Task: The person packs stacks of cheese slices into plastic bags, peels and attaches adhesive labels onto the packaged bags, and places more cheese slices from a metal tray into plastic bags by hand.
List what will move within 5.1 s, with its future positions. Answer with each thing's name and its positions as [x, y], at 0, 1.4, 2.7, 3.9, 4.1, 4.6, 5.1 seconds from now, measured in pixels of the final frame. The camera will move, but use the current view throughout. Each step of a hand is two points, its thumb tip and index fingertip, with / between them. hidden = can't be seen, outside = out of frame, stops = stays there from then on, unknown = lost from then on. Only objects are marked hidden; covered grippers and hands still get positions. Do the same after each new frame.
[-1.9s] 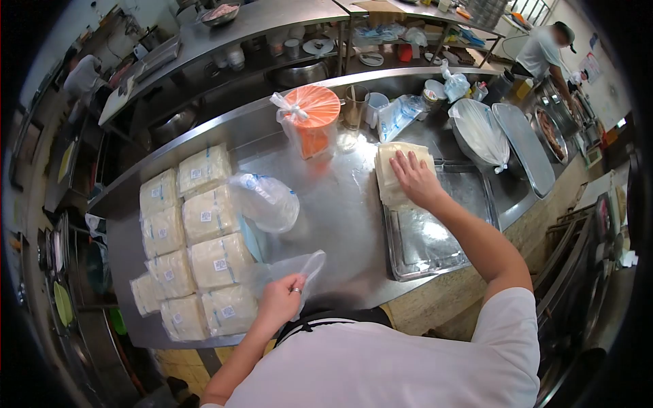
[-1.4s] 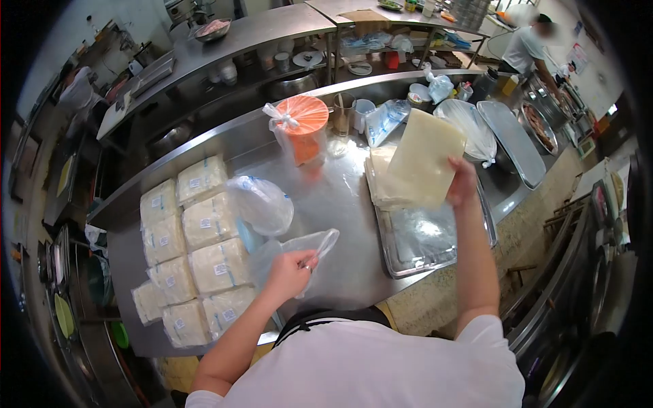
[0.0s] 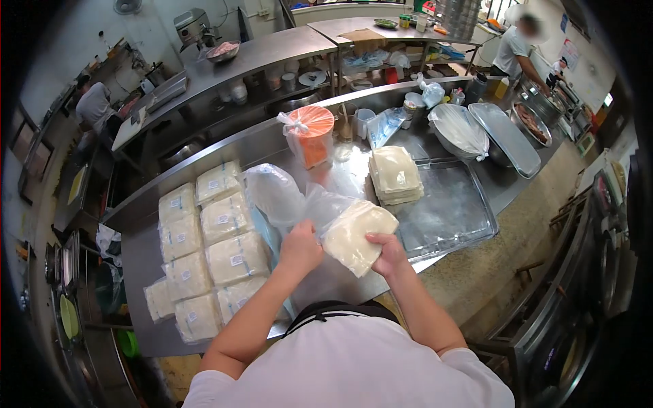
stack of pale cheese slices: [358, 237] [348, 251] [342, 243] [343, 248] [340, 253] [341, 249] [334, 245]
clear plastic bag: [326, 212] [332, 224] [323, 232] [338, 248] [342, 255] [338, 254] [332, 249]
left hand: [313, 238]/[312, 230] [355, 239]/[363, 229] [336, 245]/[337, 235] [318, 252]/[311, 255] [308, 245]/[308, 256] [338, 286]/[324, 282] [333, 286]/[332, 286]
right hand: [368, 236]/[358, 223] [346, 248]/[345, 233] [339, 245]/[337, 234] [343, 253]/[338, 241] [347, 254]/[343, 242] [346, 248]/[342, 244] [338, 243]/[337, 239]

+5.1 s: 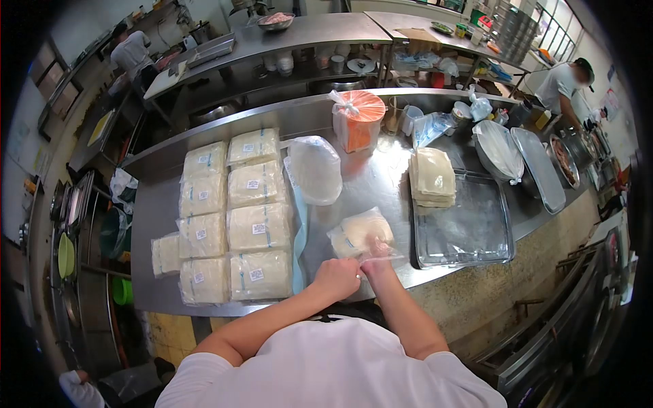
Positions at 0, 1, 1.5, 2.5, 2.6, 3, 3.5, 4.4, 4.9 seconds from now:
stack of pale cheese slices: [362, 234] [359, 238] [356, 240] [365, 248] [367, 250] [369, 240] [357, 237] [356, 261] [362, 264]
clear plastic bag: [361, 238] [359, 242] [357, 243] [368, 252] [370, 254] [371, 245] [356, 240] [362, 265] [368, 268]
left hand: [356, 274]/[354, 274] [365, 288]/[359, 287] [366, 292]/[363, 291] [334, 256]/[333, 256] [332, 258]/[333, 257] [318, 245]/[319, 244] [373, 277]/[370, 271] [350, 228]/[356, 234] [353, 234]/[355, 233]
right hand: [367, 233]/[366, 228] [366, 240]/[363, 235] [367, 243]/[364, 235] [384, 248]/[371, 238] [389, 252]/[376, 241] [382, 242]/[374, 235] [373, 240]/[363, 237] [376, 270]/[363, 250] [379, 278]/[366, 254]

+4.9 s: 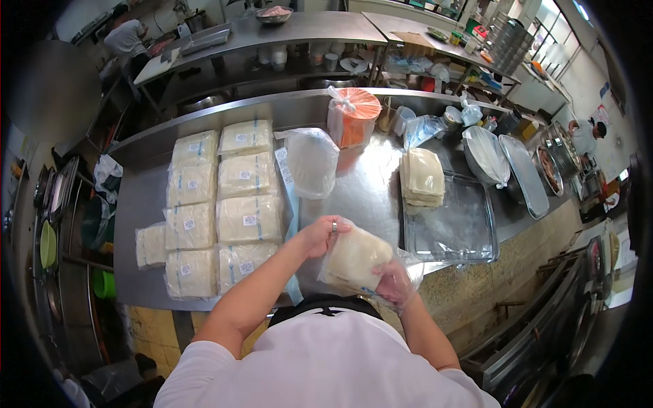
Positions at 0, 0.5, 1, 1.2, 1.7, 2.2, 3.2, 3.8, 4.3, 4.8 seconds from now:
stack of pale cheese slices: [357, 258] [373, 251] [376, 231] [354, 231] [351, 229] [348, 228] [347, 236] [348, 235] [346, 233] [311, 229]
clear plastic bag: [363, 262] [377, 255] [382, 236] [354, 237] [349, 235] [348, 236] [348, 247] [348, 236] [346, 233] [311, 229]
left hand: [348, 228]/[350, 227] [344, 256]/[344, 261] [318, 247]/[321, 252] [329, 249]/[325, 249] [340, 263]/[338, 261] [341, 248]/[341, 239] [343, 244]/[335, 223] [342, 265]/[346, 269] [353, 270]/[354, 237] [287, 222]/[307, 218]
right hand: [376, 271]/[361, 247] [393, 254]/[380, 240] [382, 243]/[378, 225] [341, 253]/[340, 227] [323, 238]/[325, 215] [334, 257]/[342, 231] [358, 236]/[361, 219] [383, 245]/[374, 248] [361, 238]/[364, 243] [338, 202]/[346, 186]

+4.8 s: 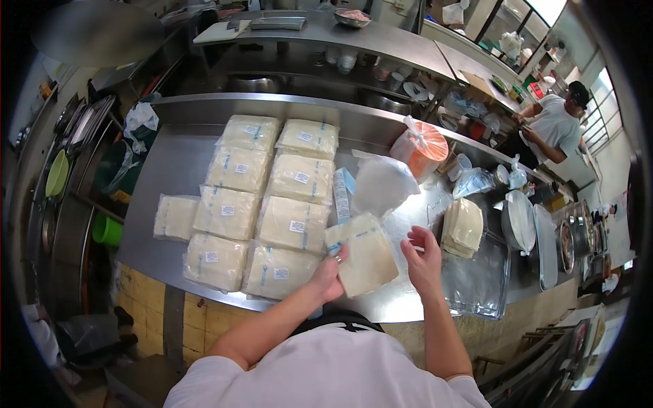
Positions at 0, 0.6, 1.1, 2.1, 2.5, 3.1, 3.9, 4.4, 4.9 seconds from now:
stack of pale cheese slices: [362, 255] [303, 190] [308, 135] stops
clear plastic bag: [362, 255] [303, 190] [308, 135] stops
stack of pale cheese slices: [465, 224] [465, 224] [465, 224] [465, 224] [466, 224] [467, 224] [463, 225] [491, 226] [445, 287]
clear plastic bag: [383, 185] [383, 185] [383, 185] [378, 171] [407, 201] [361, 252] [376, 271] [377, 275] [415, 240]
left hand: [346, 245]/[363, 245] [279, 180]/[285, 178] [286, 135]/[285, 130] [308, 218]/[309, 209] [332, 225]/[342, 216] [371, 266]/[371, 246] [392, 288]/[392, 279] [393, 280]/[391, 274] [424, 244]/[420, 240]
right hand: [405, 241]/[413, 227] [321, 187]/[334, 176] [320, 138]/[333, 132] [404, 137]/[404, 138] [482, 183]/[470, 191] [460, 226]/[476, 222] [463, 213]/[472, 207] [506, 232]/[503, 223] [469, 301]/[464, 279]

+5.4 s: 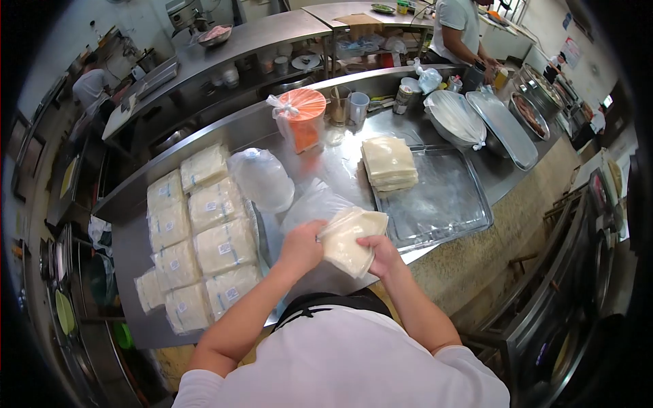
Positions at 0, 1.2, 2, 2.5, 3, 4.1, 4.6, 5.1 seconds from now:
stack of pale cheese slices: [353, 241] [335, 229] [327, 226] [313, 238] [315, 241] [320, 230] [324, 240] [323, 238]
clear plastic bag: [314, 209] [320, 221] [320, 225] [307, 240] [314, 242] [324, 236] [327, 250] [324, 239]
left hand: [320, 237]/[323, 224] [327, 241]/[322, 239] [344, 265]/[339, 266] [350, 233]/[346, 232] [362, 247]/[361, 245] [319, 274]/[305, 253] [306, 273]/[294, 278] [336, 276]/[332, 259]
right hand: [358, 239]/[346, 227] [331, 236]/[327, 226] [329, 225]/[326, 222] [329, 240]/[322, 237] [335, 241]/[328, 236] [330, 281]/[326, 261] [350, 263]/[360, 263] [352, 242]/[350, 241]

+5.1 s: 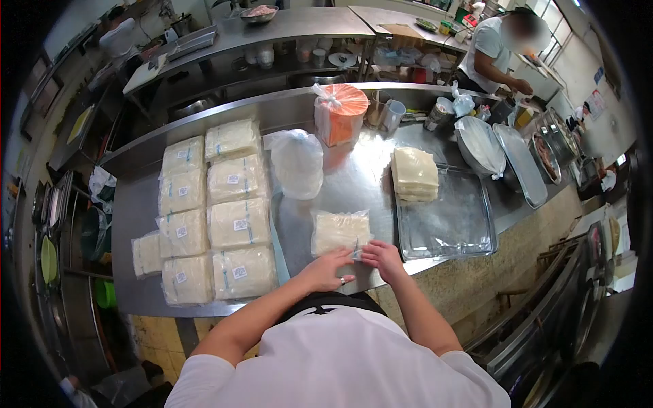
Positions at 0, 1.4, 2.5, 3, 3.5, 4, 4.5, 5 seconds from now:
stack of pale cheese slices: [341, 234] [233, 181] stops
clear plastic bag: [341, 235] [233, 181] stops
stack of pale cheese slices: [415, 170] [415, 170] [415, 170] [415, 170] [415, 170] [414, 170] [448, 153] [364, 258]
clear plastic bag: [296, 163] [296, 163] [291, 162] [329, 167] [336, 256] [333, 264] [329, 231] [359, 211]
left hand: [352, 272]/[349, 255] [202, 183]/[204, 181] [259, 185]/[246, 169] [294, 199]/[295, 186] [340, 231]/[337, 227] [338, 234]/[333, 236] [334, 199]/[325, 208] [369, 214]/[365, 211]
right hand: [371, 243]/[367, 241] [241, 175]/[243, 172] [280, 127]/[286, 128] [398, 99]/[389, 113] [417, 190]/[424, 168] [417, 176]/[406, 157] [470, 152]/[461, 141] [381, 261]/[366, 242]

